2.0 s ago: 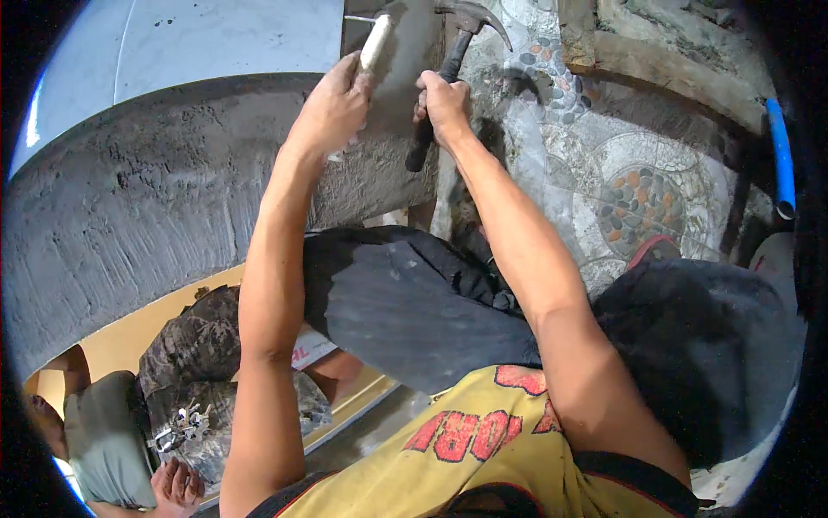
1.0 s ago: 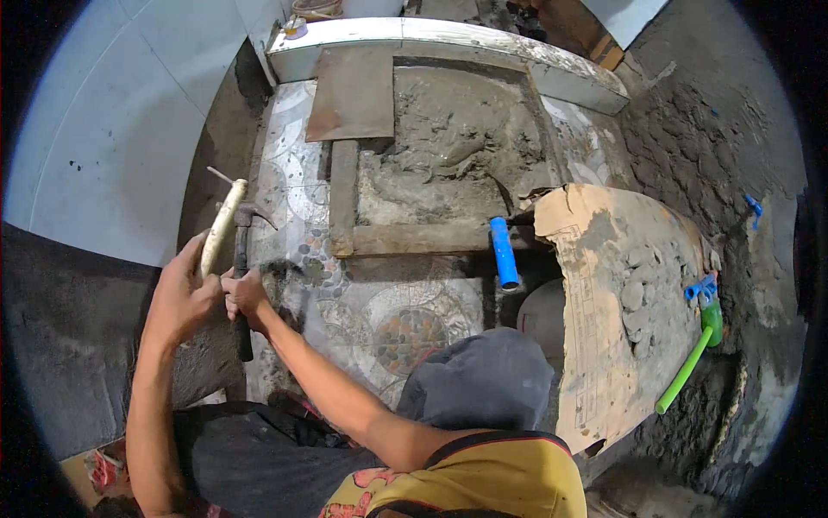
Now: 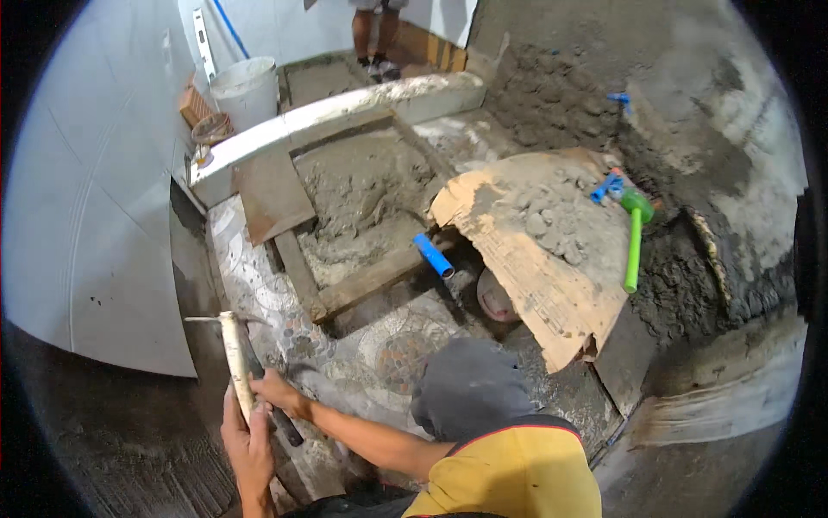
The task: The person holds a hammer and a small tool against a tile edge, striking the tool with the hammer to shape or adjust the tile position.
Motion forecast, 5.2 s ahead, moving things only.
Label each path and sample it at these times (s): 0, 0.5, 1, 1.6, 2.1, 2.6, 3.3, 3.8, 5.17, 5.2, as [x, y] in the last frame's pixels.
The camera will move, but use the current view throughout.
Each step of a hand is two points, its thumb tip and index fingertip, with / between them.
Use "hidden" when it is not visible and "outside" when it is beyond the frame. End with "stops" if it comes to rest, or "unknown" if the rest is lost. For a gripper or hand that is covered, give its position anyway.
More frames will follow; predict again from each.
claw hammer with black handle: [256, 369] [268, 354] [272, 372] hidden hidden [255, 330] [279, 326] [291, 357] [266, 374] [267, 374]
white pipe tool with a nail through its end: [239, 376] [285, 384] [311, 379] [263, 346] [262, 258] [218, 372] [219, 363] [220, 363] [208, 377] [210, 377]
left hand: [256, 404]/[245, 377] [306, 417]/[293, 382] [326, 410]/[312, 367] [290, 373]/[265, 341] [307, 294]/[294, 282] [230, 390]/[225, 367] [226, 373]/[239, 366] [221, 375]/[225, 374] [215, 381]/[219, 383] [215, 381]/[220, 383]
right hand: [244, 382]/[254, 389] [291, 395]/[297, 402] [299, 393]/[303, 399] [284, 327]/[287, 336] [356, 347]/[360, 353] [242, 347]/[248, 348] [263, 339]/[271, 344] [272, 365]/[288, 372] [252, 387]/[255, 393] [251, 386]/[253, 393]

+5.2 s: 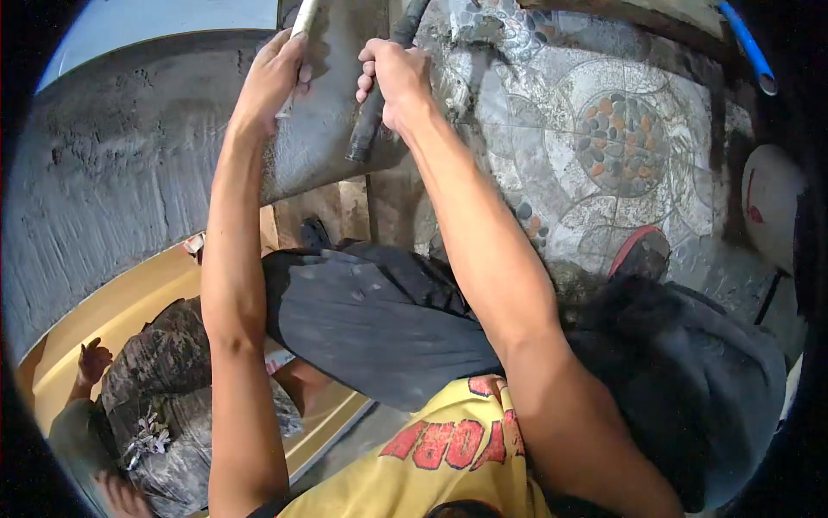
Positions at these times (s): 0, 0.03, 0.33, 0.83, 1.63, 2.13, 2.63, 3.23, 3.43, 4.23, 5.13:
claw hammer with black handle: [401, 36] [402, 36] [397, 32] [367, 37] [389, 40] [381, 39] [366, 47] [378, 43] [382, 31] [416, 59] [385, 46]
white pipe tool with a nail through its end: [300, 28] [302, 29] [309, 32] [306, 29] [304, 34] [311, 28] [306, 26] [301, 24] [310, 14] [302, 38] [303, 26]
left hand: [306, 33]/[321, 38] [306, 33]/[321, 39] [317, 32]/[328, 39] [317, 28]/[326, 39] [310, 34]/[316, 45] [317, 26]/[322, 31] [316, 23]/[323, 33] [306, 21]/[313, 27] [318, 15]/[326, 21] [305, 38]/[312, 47] [309, 28]/[314, 40]
right hand: [369, 49]/[369, 58] [367, 48]/[367, 57] [361, 44]/[362, 52] [340, 59]/[347, 63] [357, 58]/[362, 63] [346, 53]/[351, 60] [337, 58]/[334, 64] [343, 47]/[339, 58] [357, 45]/[359, 55] [392, 72]/[400, 97] [357, 55]/[358, 74]

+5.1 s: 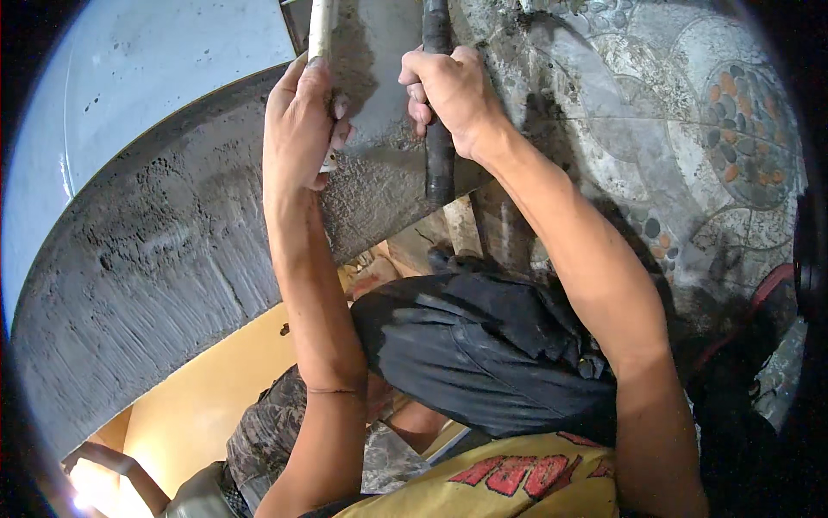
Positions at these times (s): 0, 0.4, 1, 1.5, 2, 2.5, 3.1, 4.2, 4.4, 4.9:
claw hammer with black handle: [437, 45] [412, 42] [410, 31] [440, 47] [405, 61] [444, 52] [453, 51] [425, 61] [446, 61] [409, 58]
white pipe tool with a nail through its end: [318, 52] [319, 50] [316, 50] [315, 56] [318, 58] [319, 65] stops
left hand: [325, 54]/[343, 63] [324, 51]/[346, 51] [320, 52]/[345, 58] [320, 57]/[340, 54] [321, 59]/[335, 50] [323, 67]/[342, 60] stops
right hand: [405, 66]/[415, 90] [379, 66]/[390, 84] [376, 57]/[386, 78] [409, 75]/[422, 89] [371, 88]/[381, 97] [416, 77]/[427, 89] [419, 72]/[429, 82] [403, 89]/[420, 100] [415, 86]/[430, 96] [387, 88]/[404, 95]

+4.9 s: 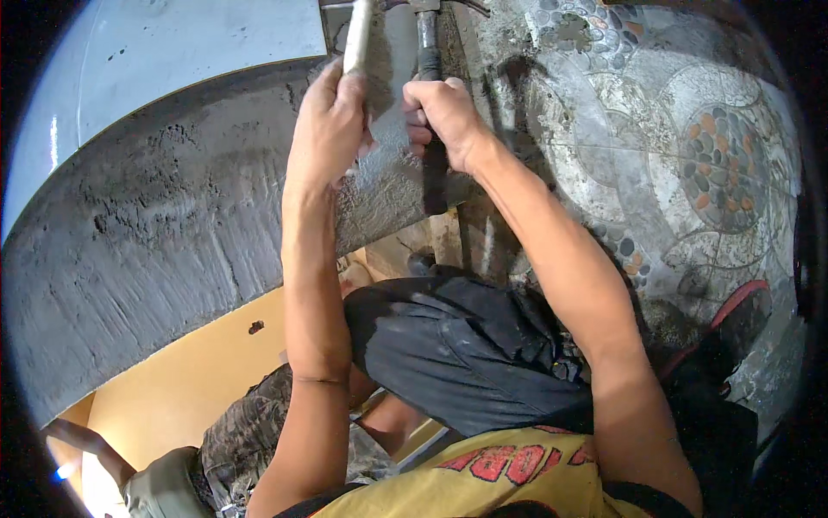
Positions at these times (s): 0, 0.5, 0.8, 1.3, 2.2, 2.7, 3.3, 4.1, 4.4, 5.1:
claw hammer with black handle: [431, 74] [474, 88] [487, 92] [449, 99] [455, 92] [439, 90] [470, 84] [460, 89] [447, 90] [435, 86]
white pipe tool with a nail through its end: [353, 69] [357, 83] [353, 88] [352, 84] [343, 81] [341, 82] [351, 85] [351, 76] stops
left hand: [362, 69]/[371, 62] [364, 82]/[372, 71] [362, 87]/[365, 72] [359, 84]/[368, 72] [345, 80]/[358, 69] [344, 83]/[358, 72] [355, 90]/[359, 75] [354, 82]/[366, 68] [351, 76]/[364, 67] [358, 77]/[362, 67]
right hand: [406, 97]/[421, 107] [445, 104]/[457, 113] [456, 107]/[467, 114] [411, 117]/[421, 128] [420, 99]/[425, 112] [413, 109]/[422, 113] [440, 99]/[448, 104] [425, 98]/[435, 106] [407, 102]/[413, 117] [411, 107]/[422, 117]

